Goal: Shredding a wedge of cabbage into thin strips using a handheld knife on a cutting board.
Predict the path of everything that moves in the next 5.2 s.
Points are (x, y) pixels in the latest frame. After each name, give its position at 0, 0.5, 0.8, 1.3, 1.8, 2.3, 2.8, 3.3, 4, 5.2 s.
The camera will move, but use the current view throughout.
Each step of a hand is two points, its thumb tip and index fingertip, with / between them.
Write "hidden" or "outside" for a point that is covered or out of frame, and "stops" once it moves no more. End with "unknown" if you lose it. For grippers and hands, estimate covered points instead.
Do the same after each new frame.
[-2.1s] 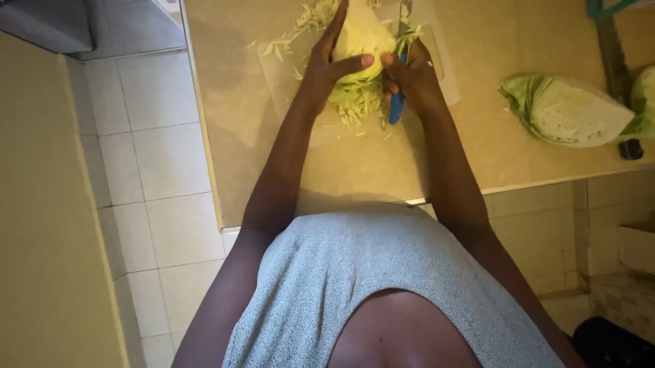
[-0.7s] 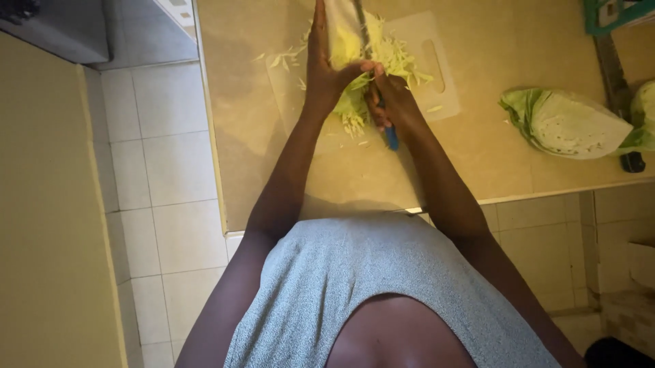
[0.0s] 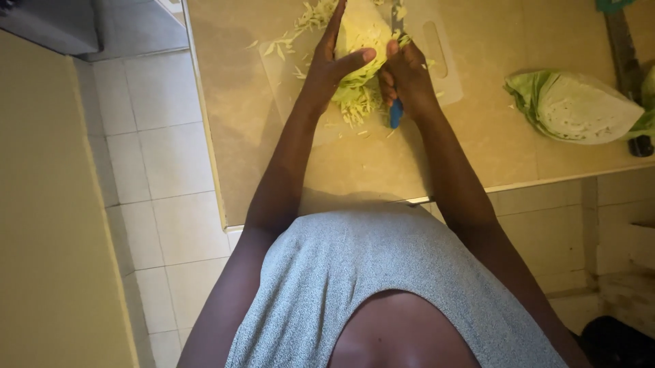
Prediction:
pale cabbage wedge: (361, 36) (345, 29) (337, 23) (352, 33) (353, 39) (350, 38) (345, 33) (353, 39) (341, 32) (332, 31)
blue-handled knife: (397, 39) (364, 37) (368, 50) (398, 42) (405, 42) (397, 43) (388, 52) (396, 47) (395, 41) (362, 33)
left hand: (372, 52)/outside (365, 44)/outside (362, 45)/outside (347, 50)/(335, 12) (355, 51)/(348, 13) (348, 41)/(348, 30) (342, 34)/(336, 12) (350, 37)/(353, 41) (333, 27)/(347, 26) (338, 27)/(344, 22)
right hand: (386, 43)/(394, 67) (359, 61)/(372, 92) (380, 51)/(371, 89) (376, 60)/(381, 54) (385, 62)/(393, 49) (380, 54)/(386, 54) (403, 37)/(386, 83) (374, 68)/(378, 45) (373, 64)/(401, 73) (365, 65)/(389, 91)

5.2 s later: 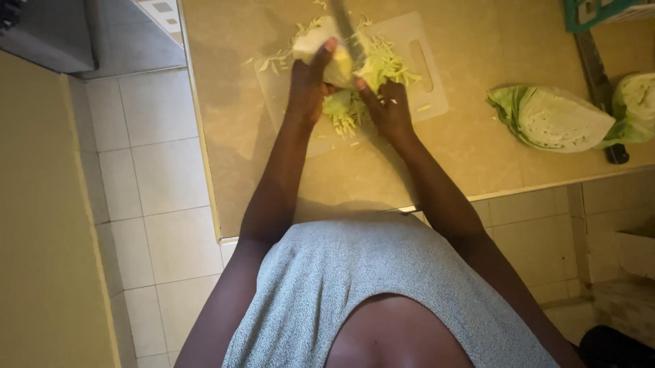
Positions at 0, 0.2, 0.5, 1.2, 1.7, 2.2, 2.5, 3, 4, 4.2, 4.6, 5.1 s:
pale cabbage wedge: (327, 51) (324, 48) (348, 52) (353, 52) (339, 57) (337, 52) (353, 53) (352, 47) (354, 52) (357, 51) (352, 51) (347, 54)
blue-handled knife: (355, 53) (378, 55) (390, 60) (383, 42) (366, 59) (380, 62) (393, 61) (392, 63) (396, 62) (398, 58) (387, 52) (374, 48)
left hand: (334, 48)/(338, 43) (305, 35)/(323, 30) (343, 53)/(354, 56) (346, 42)/(347, 40) (342, 52)/(347, 44) (321, 50)/(341, 35) (350, 60)/(354, 38) (348, 60)/(348, 33) (343, 49)/(361, 45) (348, 50)/(362, 50) (343, 47)/(357, 54) (336, 44)/(352, 44)
right hand: (358, 82)/(382, 106) (369, 76)/(385, 106) (363, 85)/(391, 86) (366, 78)/(381, 90) (365, 87)/(388, 110) (363, 90)/(389, 93) (377, 73)/(395, 88) (378, 71)/(387, 93) (369, 78)/(377, 66) (370, 76)/(383, 61) (372, 72)/(375, 81) (375, 71)/(379, 95)

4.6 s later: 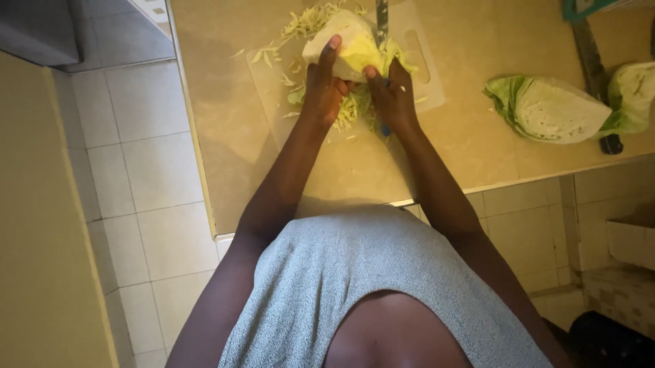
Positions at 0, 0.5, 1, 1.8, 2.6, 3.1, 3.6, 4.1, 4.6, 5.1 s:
pale cabbage wedge: (346, 45) (341, 47) (343, 46) (337, 47) (343, 48) (342, 49) (334, 47) (333, 42) (288, 28) (343, 56)
blue-handled knife: (383, 46) (369, 42) (386, 47) (372, 43) (384, 48) (374, 45) (362, 37) (362, 32) (362, 34) (395, 61)
left hand: (337, 40)/(352, 48) (330, 38)/(346, 38) (333, 37)/(349, 32) (327, 37)/(341, 29) (324, 34)/(344, 33) (323, 37)/(339, 34) (317, 35)/(331, 34) (324, 34)/(340, 40) (276, 23)/(286, 15) (329, 38)/(319, 19)
right hand: (367, 67)/(370, 76) (371, 66)/(375, 90) (355, 75)/(371, 45) (364, 67)/(356, 74) (351, 86)/(391, 45) (351, 81)/(363, 60) (354, 74)/(352, 73) (360, 57)/(361, 76) (377, 92)/(388, 75) (397, 77)/(419, 39)

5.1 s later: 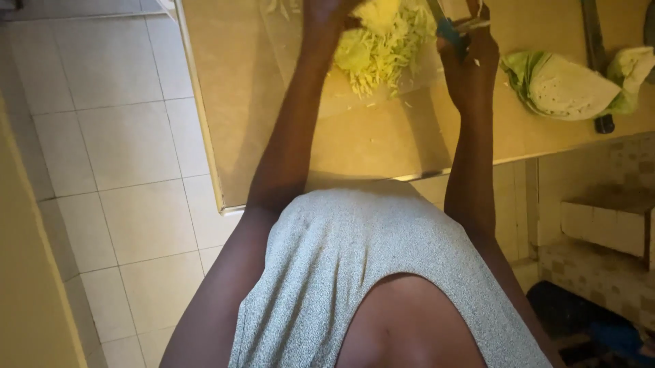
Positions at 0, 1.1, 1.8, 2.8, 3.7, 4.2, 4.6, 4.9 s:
pale cabbage wedge: (375, 12) (348, 12) (337, 9) (342, 12) (338, 10) (339, 17) (342, 7) (337, 5)
blue-handled knife: (440, 18) (383, 2) (332, 24) (374, 14) (375, 0) (339, 38) (374, 14) outside
right hand: (442, 36)/outside (393, 10)/(395, 26) (357, 46)/(360, 70) (384, 31)/(385, 57) (380, 8)/(388, 36) (355, 62)/(368, 87) (387, 27)/(385, 53) (380, 5)/(384, 23)

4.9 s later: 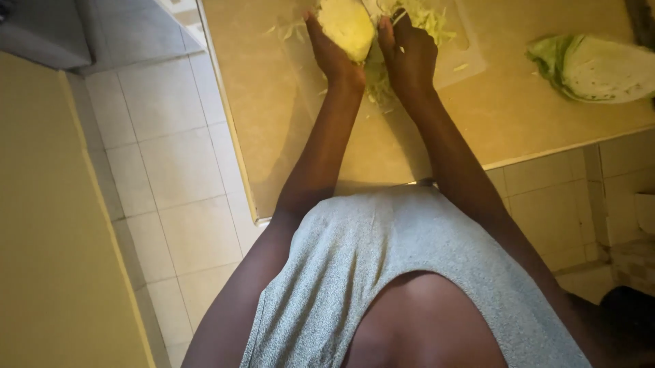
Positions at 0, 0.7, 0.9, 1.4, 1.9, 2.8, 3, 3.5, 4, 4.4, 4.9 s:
pale cabbage wedge: (346, 27) (356, 17) (352, 18) (363, 24) (353, 31) (359, 25) (360, 22) (365, 32) (355, 40) (365, 45) (370, 34)
blue-handled knife: (376, 12) (352, 54) (372, 34) (389, 4) (379, 20) (365, 54) (391, 25) (398, 17) (389, 56) (364, 47) (373, 52)
left hand: (308, 18)/(324, 6) (313, 1)/outside (320, 3)/outside (342, 7)/(348, 6) (322, 12)/(331, 2) (313, 15)/(309, 9) outside (339, 2)/(349, 1) (331, 14)/(338, 7) (337, 19)/(343, 13) (339, 9)/(339, 0)
right hand: (384, 22)/(391, 37) (371, 80)/(369, 96) (386, 50)/(387, 77) (398, 21)/(405, 46) (385, 35)/(395, 52) (391, 77)/(392, 97) (402, 42)/(412, 64) (402, 25)/(409, 45) (394, 70)/(405, 88) (378, 69)/(387, 82) (395, 68)/(393, 102)

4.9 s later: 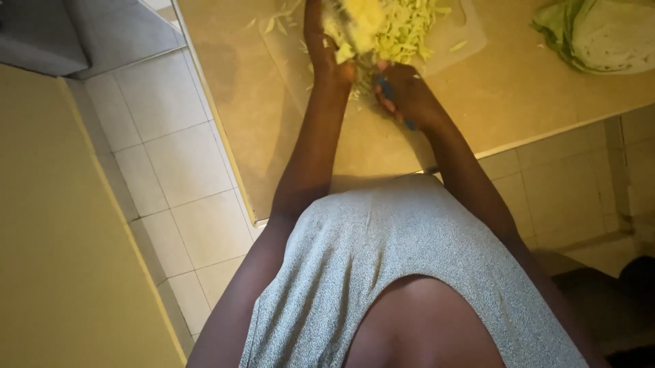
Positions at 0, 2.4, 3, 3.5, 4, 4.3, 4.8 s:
pale cabbage wedge: (356, 20) (347, 30) (349, 33) (353, 24) (357, 14) (329, 7) (337, 21)
blue-handled knife: (358, 43) hidden hidden (361, 51) (361, 44) (382, 35) (375, 22)
left hand: outside (210, 7)/outside (207, 56)/(228, 41) unknown
right hand: (383, 59)/(384, 95) (380, 13)/(393, 24) (384, 10)/(403, 27) (363, 59)/(378, 71) (386, 70)/(389, 95) (406, 52)/(417, 39) (387, 41)/(393, 51)

